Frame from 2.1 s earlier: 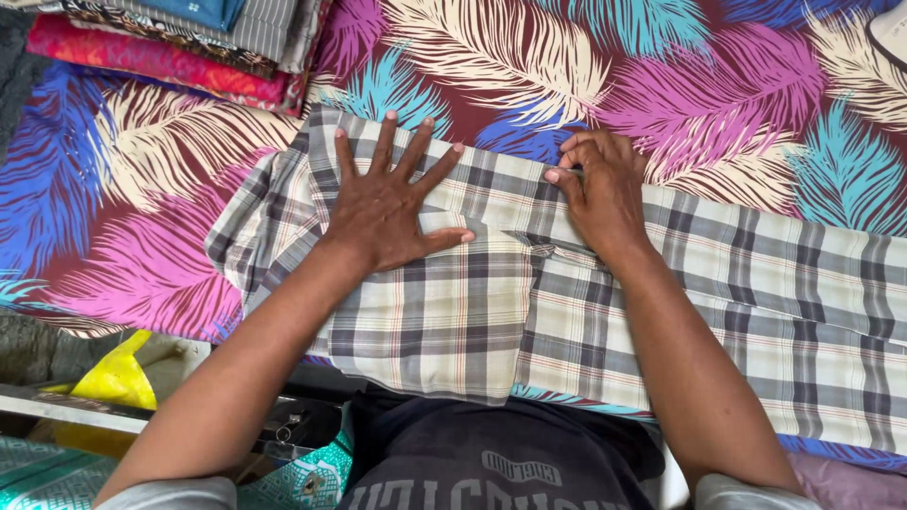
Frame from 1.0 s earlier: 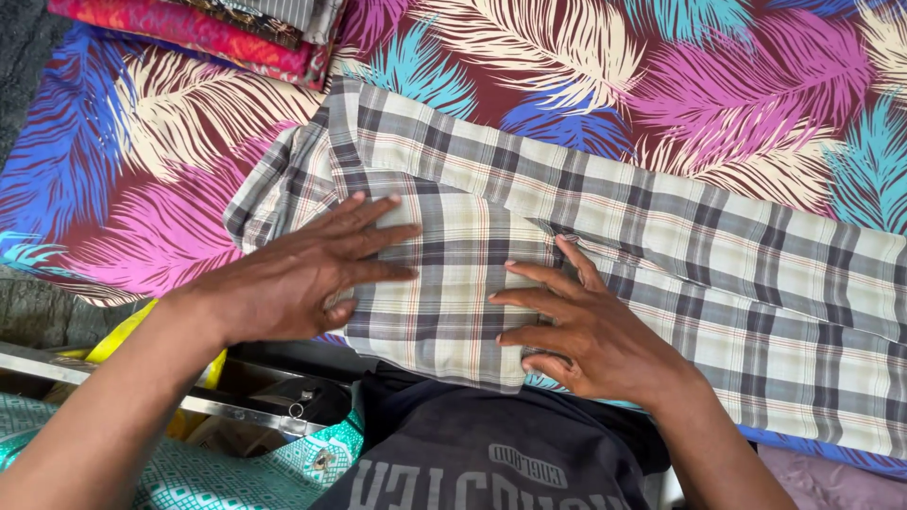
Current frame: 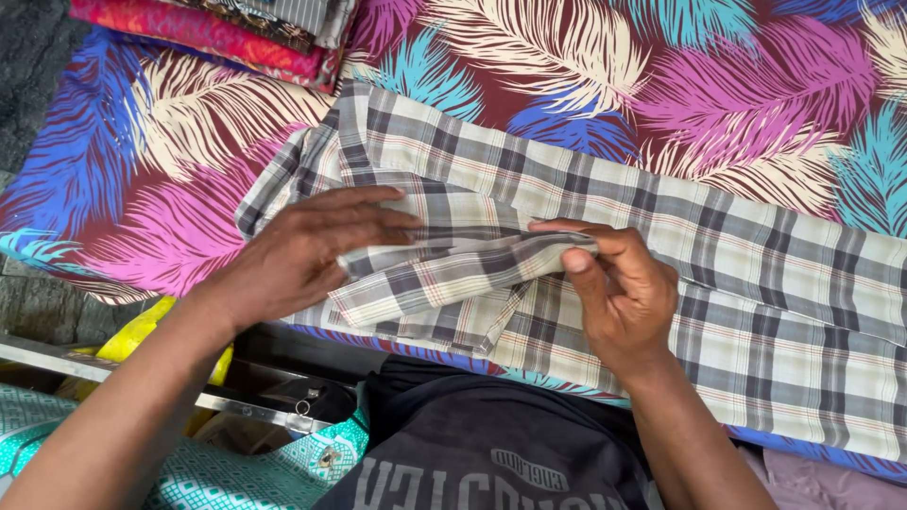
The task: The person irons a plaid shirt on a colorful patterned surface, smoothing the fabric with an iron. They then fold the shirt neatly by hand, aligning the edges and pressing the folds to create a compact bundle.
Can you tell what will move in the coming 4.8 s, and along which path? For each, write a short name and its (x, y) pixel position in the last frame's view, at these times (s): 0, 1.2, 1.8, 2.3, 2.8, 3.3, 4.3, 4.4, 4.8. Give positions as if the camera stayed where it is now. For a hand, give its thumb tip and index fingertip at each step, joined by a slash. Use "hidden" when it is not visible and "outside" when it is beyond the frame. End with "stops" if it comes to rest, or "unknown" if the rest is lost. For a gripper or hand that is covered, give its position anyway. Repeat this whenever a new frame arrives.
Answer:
grey and cream plaid shirt: (567, 276) (588, 256) (590, 263) (590, 256) (582, 270) (587, 275) (593, 274) (596, 276) (616, 278)
left hand: (371, 251)/(415, 243) (364, 176)/(375, 148) (346, 254)/(390, 252) (325, 254)/(391, 255) (464, 188)/(440, 100) (424, 199)/(429, 127) (364, 255)/(395, 255) (362, 252)/(396, 253) (337, 237)/(393, 243)
right hand: (571, 253)/(564, 249) (486, 321)/(484, 227) (540, 286)/(490, 268) (541, 311)/(480, 275) (554, 165)/(570, 162) (552, 193)/(545, 174) (522, 316)/(507, 304) (529, 319)/(513, 306) (548, 310)/(529, 313)

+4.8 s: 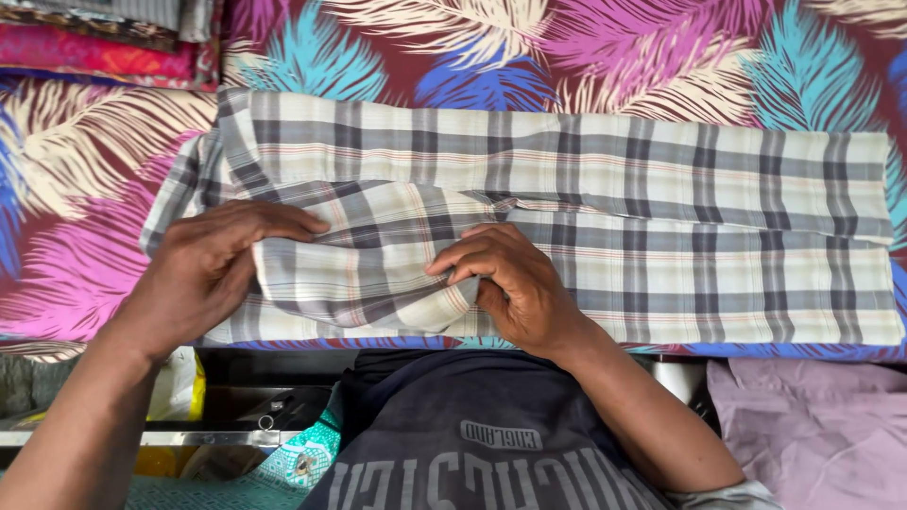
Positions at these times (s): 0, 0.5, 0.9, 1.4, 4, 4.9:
grey and cream plaid shirt: (539, 227) (523, 237) (526, 238) (484, 236) (501, 230) (507, 230)
left hand: (247, 243)/(307, 238) (262, 240)/(300, 224) (270, 233)/(287, 220) (158, 238)/(181, 220) (199, 121)/(222, 71) (228, 88)/(216, 97)
right hand: (476, 273)/(459, 281) (528, 214)/(541, 178) (656, 174)/(649, 158) (840, 198)/(825, 174) (723, 170)/(728, 147) (424, 331)/(411, 314)

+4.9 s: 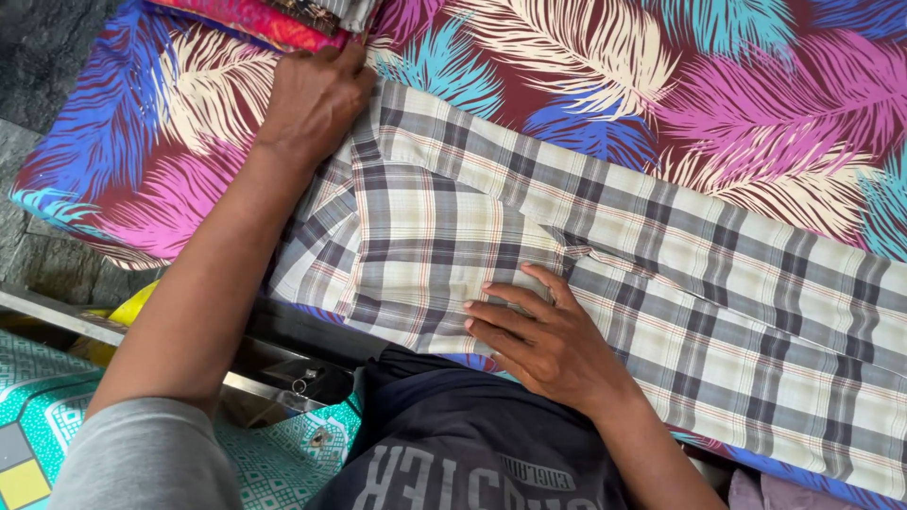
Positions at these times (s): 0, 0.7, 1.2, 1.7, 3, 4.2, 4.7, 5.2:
grey and cream plaid shirt: (581, 276) (600, 278) (607, 282) (617, 283) (585, 290) (628, 279) (597, 269) (610, 268)
left hand: (361, 76)/(349, 80) (519, 204)/(513, 130) (518, 227)/(521, 130) (607, 266)/(598, 243) (736, 294)/(776, 274) outside/(871, 312) outside (881, 398)/outside
right hand: (476, 348)/(469, 328) (757, 225)/(774, 211) (787, 238)/(802, 218) (828, 329)/(836, 329) outside (831, 379)/(831, 371) outside outside

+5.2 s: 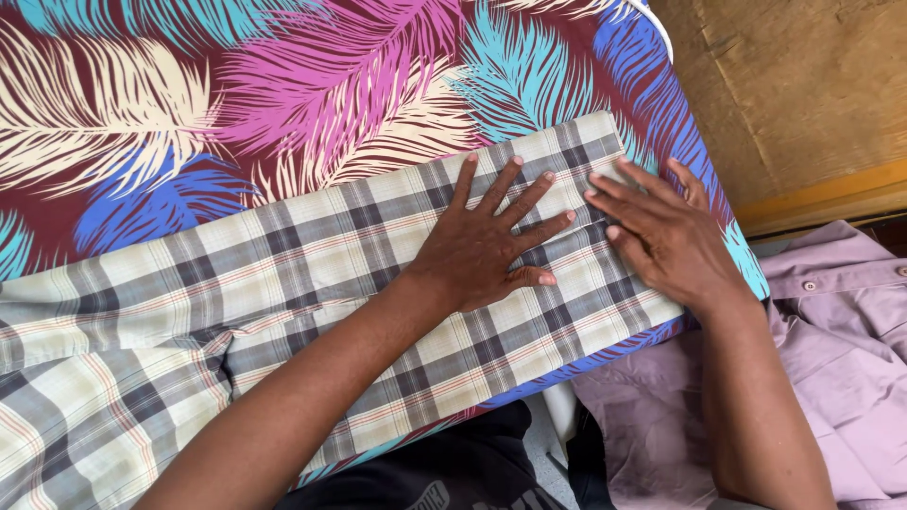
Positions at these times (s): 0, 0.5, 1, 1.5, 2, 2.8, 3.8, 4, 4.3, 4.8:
grey and cream plaid shirt: (269, 333) (272, 340) (248, 345) (255, 357) (247, 365) (213, 396) (119, 449) stops
left hand: (557, 283)/(575, 218) (561, 287)/(572, 208) (497, 286)/(485, 209) (97, 342)/(94, 269) outside outside outside outside outside outside
right hand: (617, 227)/(593, 190) (636, 213)/(627, 202) (530, 236)/(510, 178) (543, 213)/(544, 151) (502, 193)/(489, 148) outside outside outside outside outside

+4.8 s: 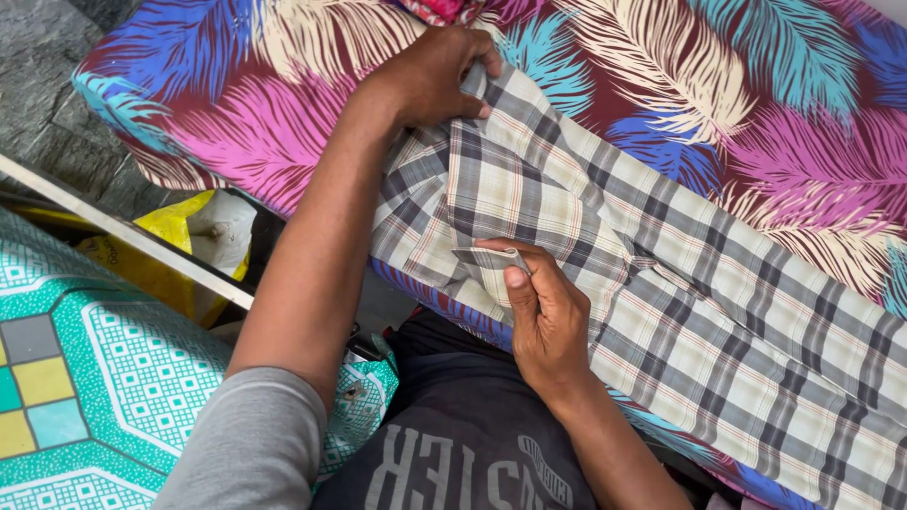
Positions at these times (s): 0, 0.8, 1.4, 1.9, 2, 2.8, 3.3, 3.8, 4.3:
grey and cream plaid shirt: (638, 286) (629, 291) (614, 279) (621, 278) (619, 278) (641, 300) (668, 292) (675, 296) (650, 287)
left hand: (482, 119)/(496, 81) (504, 59)/(461, 49) (485, 79)/(486, 50) (543, 100)/(547, 98) (531, 115)/(543, 110) (547, 155)/(569, 118) (528, 252)/(556, 220) (504, 270)/(509, 268) (508, 183)/(472, 222)
right hand: (516, 271)/(487, 248) (604, 130)/(609, 116) (592, 130)/(602, 136) (569, 128)/(584, 129) (570, 129)/(584, 129) (571, 241)/(579, 208) (574, 315)/(570, 306) (596, 264)/(592, 243) (650, 242)/(644, 229)

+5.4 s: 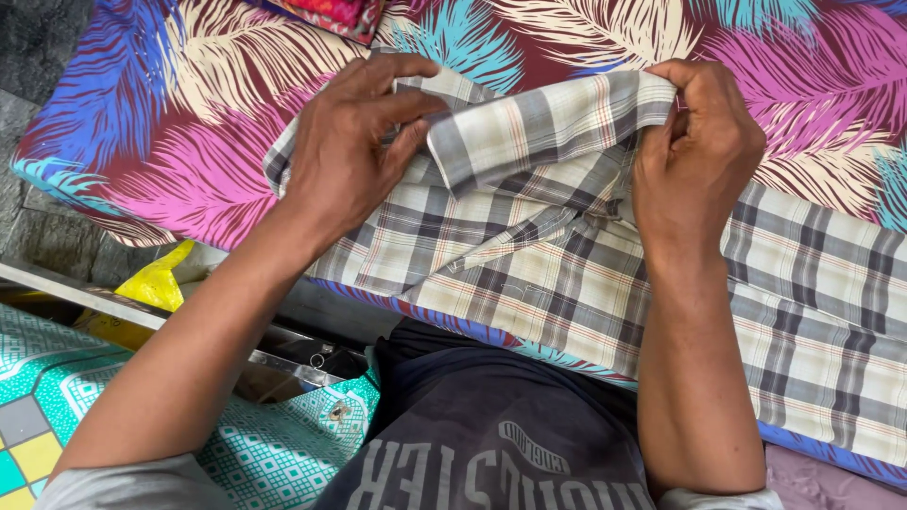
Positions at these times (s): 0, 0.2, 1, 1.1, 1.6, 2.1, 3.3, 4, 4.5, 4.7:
grey and cream plaid shirt: (616, 248) (621, 248) (653, 275) (634, 257) (606, 246) (603, 247) (593, 247) (587, 249) stops
left hand: (433, 110)/(440, 106) (416, 107)/(438, 94) (437, 106)/(471, 98) (437, 106)/(468, 100) (420, 114)/(463, 115) (414, 108)/(458, 111) (429, 115)/(441, 131) (411, 114)/(418, 133) (393, 116)/(427, 134) (403, 116)/(434, 134)
right hand: (681, 100)/(652, 82) (660, 98)/(632, 83) (584, 180)/(591, 193) (516, 205)/(529, 230) (430, 216)/(445, 156) (436, 206)/(452, 188) (478, 171)/(514, 109) (432, 273)/(421, 217) (464, 278)/(448, 238) (457, 267)/(440, 227)

